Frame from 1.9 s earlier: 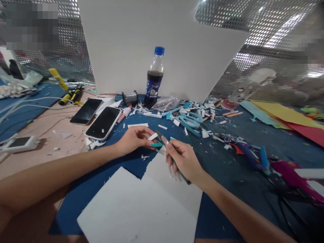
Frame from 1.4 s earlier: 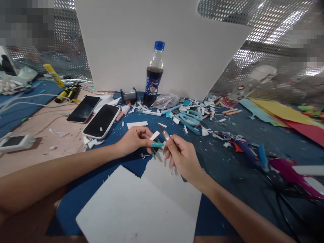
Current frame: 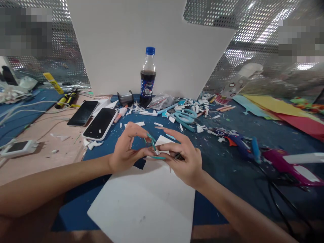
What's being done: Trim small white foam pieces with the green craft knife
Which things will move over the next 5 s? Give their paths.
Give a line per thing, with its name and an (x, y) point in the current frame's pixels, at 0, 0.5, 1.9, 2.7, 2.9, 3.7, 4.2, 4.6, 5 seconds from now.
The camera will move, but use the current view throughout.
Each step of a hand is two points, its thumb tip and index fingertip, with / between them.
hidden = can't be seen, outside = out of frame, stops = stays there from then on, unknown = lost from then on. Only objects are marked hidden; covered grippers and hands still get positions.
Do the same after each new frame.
green craft knife: (178, 156) (176, 160) (184, 141) (178, 141) (178, 142) (187, 127) (180, 129) (185, 126) (184, 129)
small white and blue foam strip: (156, 151) (156, 154) (161, 147) (157, 137) (157, 140) (176, 128) (171, 130) (173, 134) (173, 134)
left hand: (155, 156)/(148, 139) (157, 156)/(147, 139) (153, 149)/(155, 132) (158, 148)/(150, 143) (156, 147)/(151, 145) (146, 138)/(140, 140) (145, 131)/(146, 131) (142, 129)/(141, 124) (141, 136)/(137, 122)
right hand: (158, 152)/(159, 131) (162, 154)/(158, 135) (160, 144)/(166, 127) (158, 137)/(165, 140) (155, 139)/(164, 142) (176, 128)/(174, 127) (171, 129)/(170, 128) (172, 127)/(173, 126) (173, 139)/(175, 131)

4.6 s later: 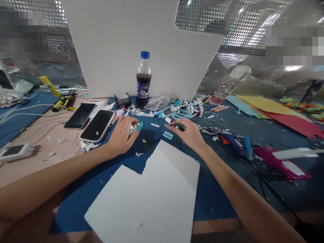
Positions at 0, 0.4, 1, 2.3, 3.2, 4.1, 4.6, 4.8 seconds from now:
green craft knife: (180, 126) (180, 129) (181, 129) (171, 143) (173, 142) (168, 117) (159, 135) (160, 135)
small white and blue foam strip: (169, 134) (169, 134) (170, 133) (150, 147) (152, 144) (143, 134) (141, 137) (141, 137)
light blue foam piece: (167, 136) (167, 136) (169, 135) (144, 147) (145, 144) (140, 135) (138, 140) (138, 140)
flat white foam cutout: (134, 127) (135, 126) (138, 133) (152, 137) (152, 135) (142, 125) (142, 129) (142, 128)
left hand: (139, 129)/(138, 125) (138, 137)/(134, 123) (141, 138)/(137, 121) (157, 156)/(151, 127) (153, 152)/(148, 125) (147, 141)/(140, 120) (149, 145)/(140, 123) (149, 145)/(140, 124)
right hand: (168, 127)/(169, 126) (169, 139)/(171, 131) (173, 138)/(172, 132) (151, 145)/(163, 147) (156, 141)/(161, 145) (153, 115)/(154, 121) (138, 136)/(145, 145) (140, 136)/(145, 144)

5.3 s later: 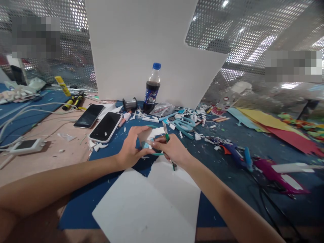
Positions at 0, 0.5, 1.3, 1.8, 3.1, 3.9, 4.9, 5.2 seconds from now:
green craft knife: (168, 140) (169, 138) (177, 139) (167, 144) (153, 150) (153, 151) (163, 142) (161, 145)
small white and blue foam strip: (150, 142) (151, 143) (159, 139) (153, 142) hidden hidden (154, 139) (153, 140)
light blue foam piece: (146, 145) (146, 144) hidden hidden (175, 141) stops
flat white foam cutout: (153, 133) (154, 133) (141, 121) (137, 127) stops
left hand: (155, 151)/(148, 128) (153, 150)/(147, 128) (142, 129)/(138, 118) (152, 148)/(148, 144) (152, 150)/(153, 151) (153, 153)/(155, 154) (147, 139)/(149, 141) (147, 141)/(147, 144)
right hand: (148, 142)/(153, 148) (148, 142)/(152, 149) (159, 141)/(157, 137) (156, 141)/(152, 141) (156, 148)/(154, 150) (159, 149)/(153, 149) (156, 137)/(158, 145) (153, 140)/(157, 148)

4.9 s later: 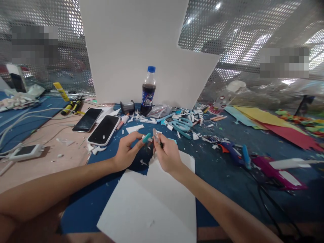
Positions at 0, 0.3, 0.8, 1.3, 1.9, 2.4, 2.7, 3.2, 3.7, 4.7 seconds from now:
green craft knife: (160, 143) (157, 146) (155, 148) (158, 148) (157, 153) (165, 140) (174, 131) (162, 144) (163, 143) (166, 141)
small white and blue foam strip: (151, 140) (150, 141) (144, 148) (146, 152) (146, 154) (146, 148) (145, 148) (145, 152) (144, 141) (144, 136)
left hand: (144, 140)/(145, 142) (144, 142)/(144, 146) (145, 153)/(149, 148) (150, 154)/(149, 152) (149, 155)/(150, 154) (146, 152)/(146, 152) (146, 150)/(145, 151) (146, 153)/(145, 155) (149, 144)/(139, 149) (149, 140)/(146, 134)
right hand: (153, 138)/(155, 146) (150, 141)/(154, 149) (146, 148)/(153, 155) (147, 145)/(159, 154) (151, 151)/(158, 156) (157, 135)/(167, 144) (164, 126)/(168, 139) (151, 140)/(163, 148) (183, 122)/(187, 129) (159, 143)/(164, 142)

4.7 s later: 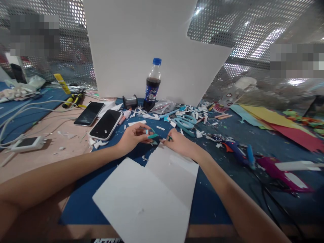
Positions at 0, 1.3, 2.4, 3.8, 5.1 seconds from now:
green craft knife: (169, 138) (159, 137) (160, 137) (165, 131) (185, 129)
small white and blue foam strip: (147, 132) (150, 135) (150, 137) (151, 136) (178, 130)
left hand: (152, 136)/(149, 130) (155, 140)/(153, 131) (155, 142)/(153, 134) (155, 142)/(154, 132) (146, 134)/(142, 141)
right hand: (162, 140)/(167, 139) (163, 141)/(161, 143) (163, 141)/(163, 144) (167, 134)/(166, 139) (182, 127)/(184, 135)

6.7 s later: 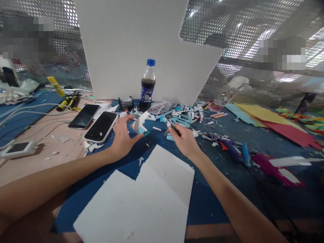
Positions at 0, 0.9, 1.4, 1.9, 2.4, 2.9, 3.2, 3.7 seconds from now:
green craft knife: (175, 130) (163, 146) (163, 145) (163, 144) (164, 145) (168, 140) (170, 134) (164, 141)
light blue foam piece: (170, 137) (152, 145) (152, 144) (153, 144) (153, 145) (158, 144) (161, 139) (155, 143)
flat white foam cutout: (141, 122) (154, 132) (155, 131) (155, 132) (156, 134) (154, 132) (140, 123) (145, 128)
left hand: (141, 133)/(134, 119) (148, 136)/(145, 142) (150, 135)/(145, 142) (151, 136)/(146, 143) (153, 139)/(150, 144) (150, 137)/(148, 140) (138, 118)/(136, 121) (153, 138)/(148, 147)
right hand: (168, 127)/(167, 135) (149, 150)/(155, 149) (150, 147)/(156, 148) (150, 148)/(154, 147) (151, 149)/(148, 146) (158, 147)/(163, 146) (159, 139)/(169, 143) (152, 145)/(163, 149)

